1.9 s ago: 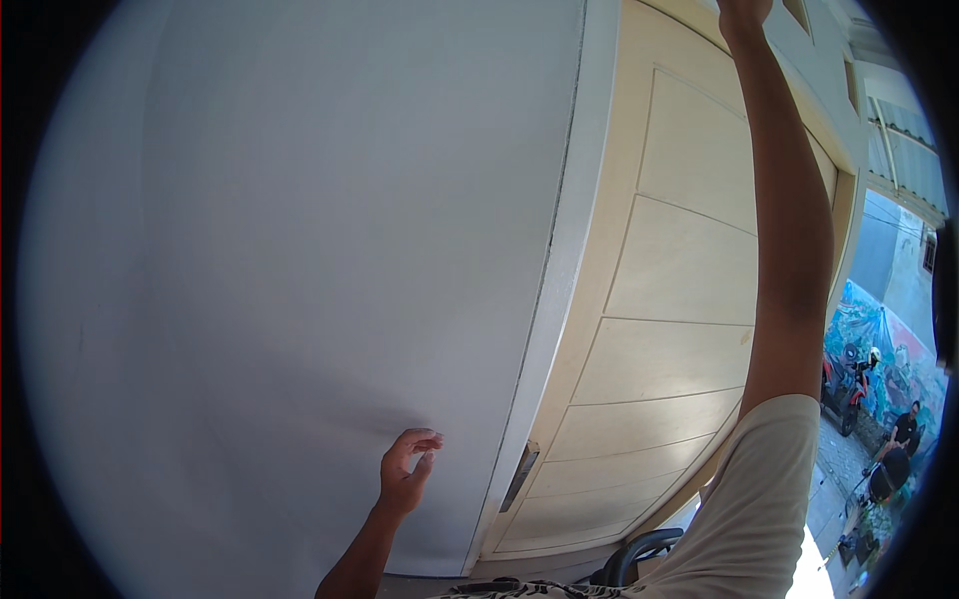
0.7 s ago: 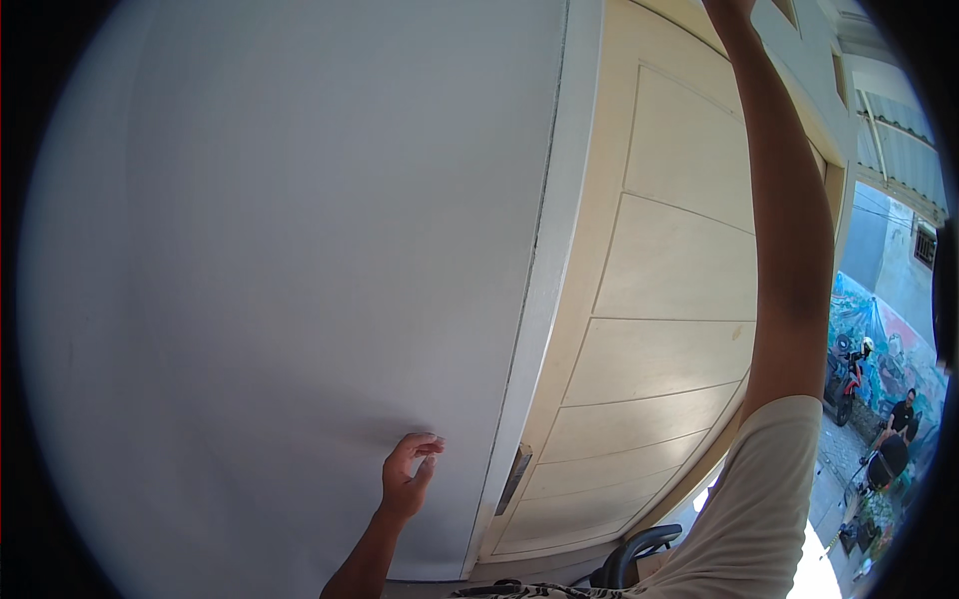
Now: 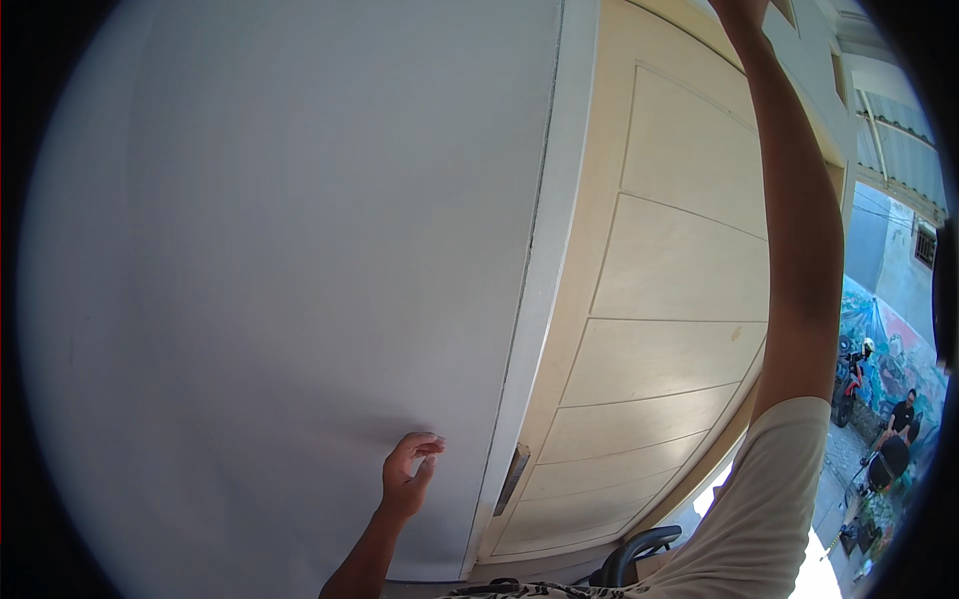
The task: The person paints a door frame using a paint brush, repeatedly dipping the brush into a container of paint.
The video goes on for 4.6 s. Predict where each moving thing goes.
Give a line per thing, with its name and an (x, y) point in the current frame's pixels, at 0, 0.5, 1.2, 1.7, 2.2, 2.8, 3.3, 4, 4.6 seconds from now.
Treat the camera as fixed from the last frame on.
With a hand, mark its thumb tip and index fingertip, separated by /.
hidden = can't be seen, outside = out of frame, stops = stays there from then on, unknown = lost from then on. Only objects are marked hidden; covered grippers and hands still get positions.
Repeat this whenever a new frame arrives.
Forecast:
right hand: outside outside/(782, 6) outside outside outside (766, 1)/(779, 9) outside outside outside

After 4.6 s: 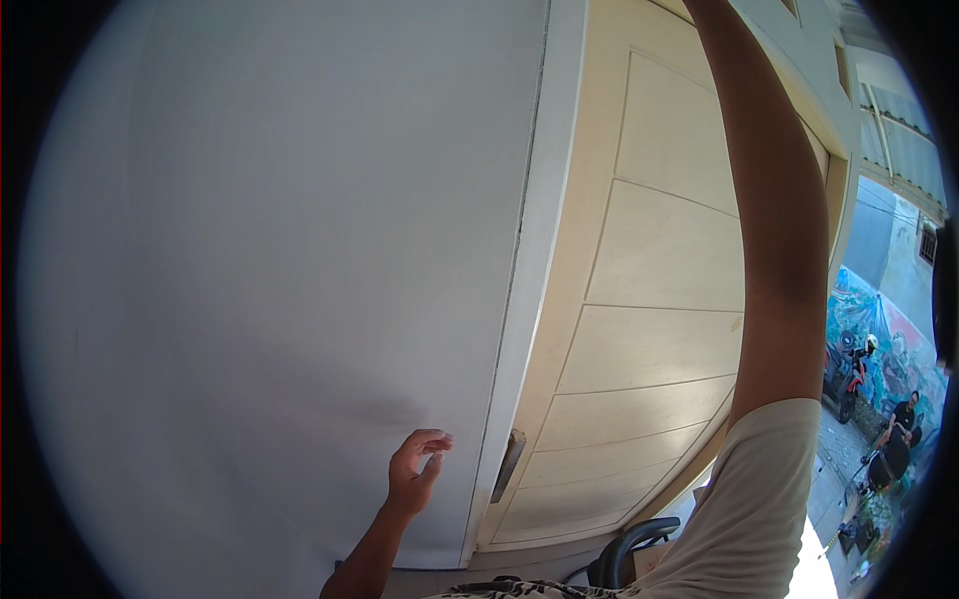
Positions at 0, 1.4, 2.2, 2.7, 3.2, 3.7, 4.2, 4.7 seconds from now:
paint brush with wooden handle: hidden (819, 79) (601, 351) (440, 484) (411, 492) (374, 483) (319, 549) (346, 582)
right hand: outside (819, 63)/(828, 71) (670, 360)/(661, 343) (488, 477)/(484, 462) (451, 471)/(443, 463) (396, 454)/(386, 450) (322, 514)/(311, 512) (327, 551)/(314, 555)

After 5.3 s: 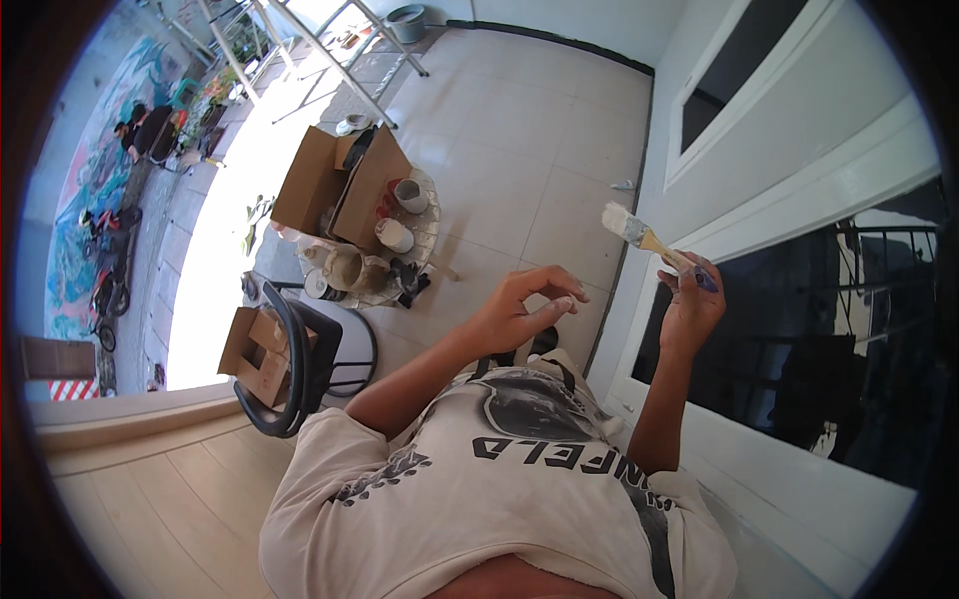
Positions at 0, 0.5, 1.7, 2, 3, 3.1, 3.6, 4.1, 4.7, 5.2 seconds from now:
paint brush with wooden handle: (655, 246) (536, 174) (383, 193) (373, 214) (385, 239) (384, 237) (382, 228) stops
left hand: (564, 303)/(577, 294) (500, 263)/(504, 251) (360, 266)/(347, 261) (374, 268)/(346, 267) (398, 269)/(352, 270) unknown
right hand: (682, 264)/(686, 253) (567, 169)/(566, 160) (382, 185)/(382, 184) (375, 210)/(371, 207) (386, 241)/(381, 240) (384, 239)/(379, 237) (385, 231)/(379, 229) (381, 230)/(374, 228) stops

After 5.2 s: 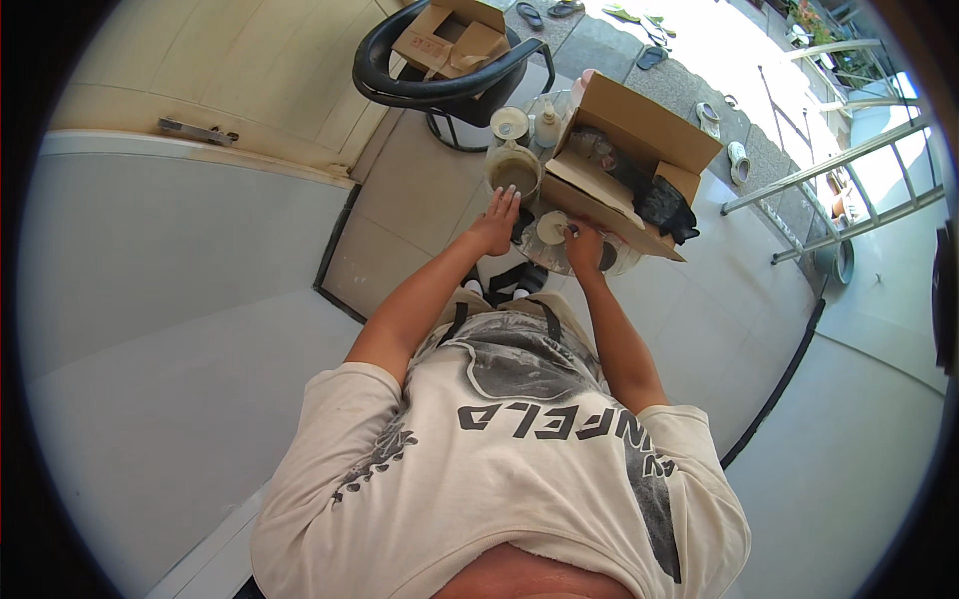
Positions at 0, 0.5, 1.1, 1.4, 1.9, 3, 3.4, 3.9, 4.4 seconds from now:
paint brush with wooden handle: (568, 228) (579, 235) (588, 229) (481, 149) (288, 107) hidden hidden hidden hidden
left hand: (502, 233)/(516, 194) (503, 239)/(514, 195) (431, 202)/(439, 180) (316, 186)/(319, 165) (220, 249)/(216, 237) (137, 196)/(132, 189) (121, 201)/(115, 193) (114, 193)/(109, 185) (113, 194)/(108, 187)
right hand: (565, 231)/(569, 222) (590, 235)/(592, 234) (611, 243)/(599, 235) (509, 153)/(492, 149) (307, 96)/(297, 104) unknown

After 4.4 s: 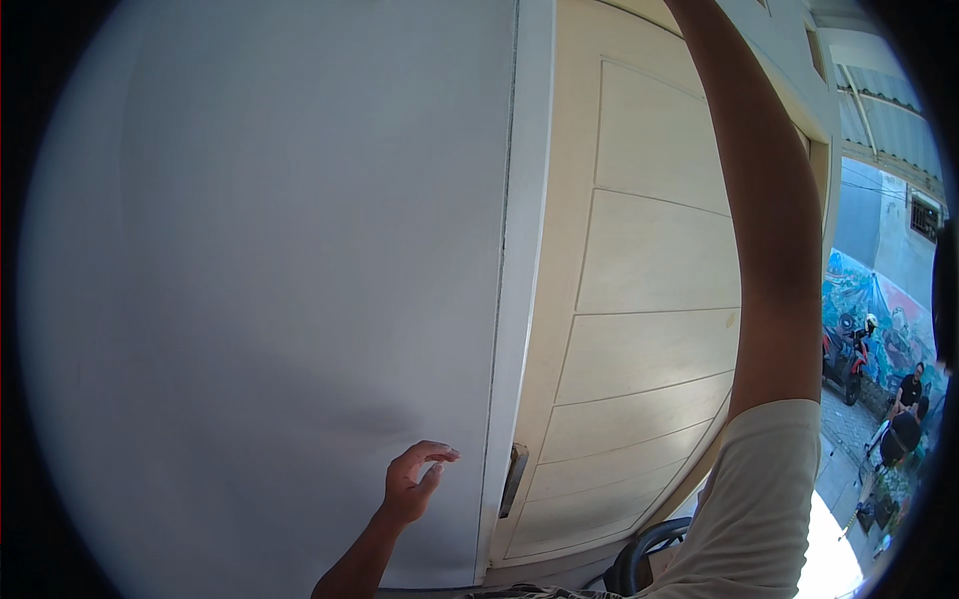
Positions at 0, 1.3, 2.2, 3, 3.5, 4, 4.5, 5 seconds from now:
left hand: (440, 467)/(449, 452) (452, 464)/(459, 448) (516, 450)/(524, 433) (530, 443)/(537, 427) (499, 454)/(507, 437) unknown

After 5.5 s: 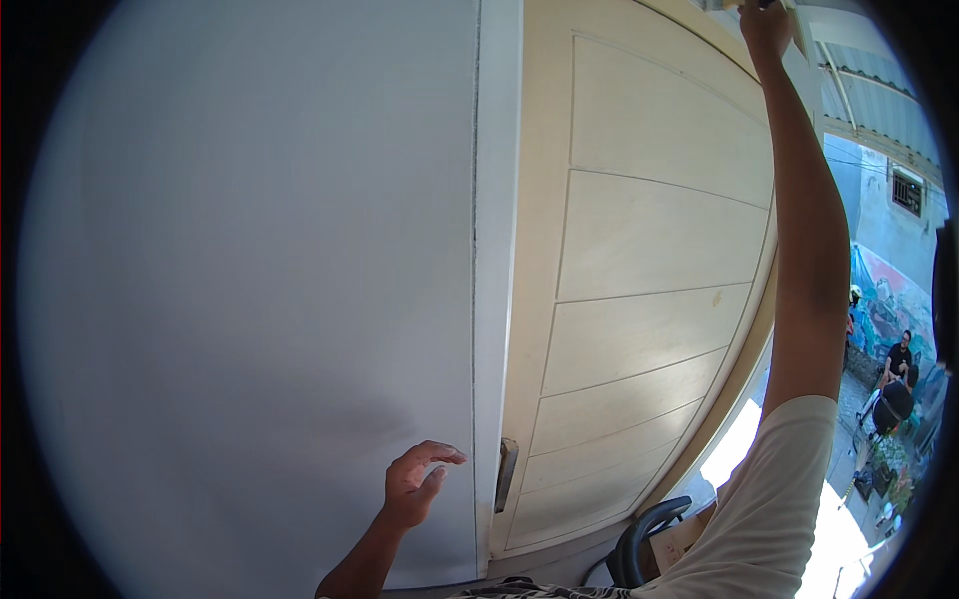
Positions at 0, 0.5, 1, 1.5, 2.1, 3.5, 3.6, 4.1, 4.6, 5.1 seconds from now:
paint brush with wooden handle: (737, 3) (753, 17) (766, 30) (777, 41) hidden hidden hidden hidden (780, 34) hidden
left hand: (443, 471)/(451, 453) (508, 455)/(515, 437) (551, 442)/(554, 425) (554, 442)/(557, 425) (566, 440)/(571, 423) (583, 441)/(589, 424) (581, 442)/(587, 425) (551, 452)/(552, 434) (552, 452)/(555, 434) (565, 458)/(574, 440)
right hand: outside outside outside (789, 29)/(790, 38) (773, 11)/(768, 18) outside outside (767, 1)/(772, 10) (787, 18)/(788, 27) outside

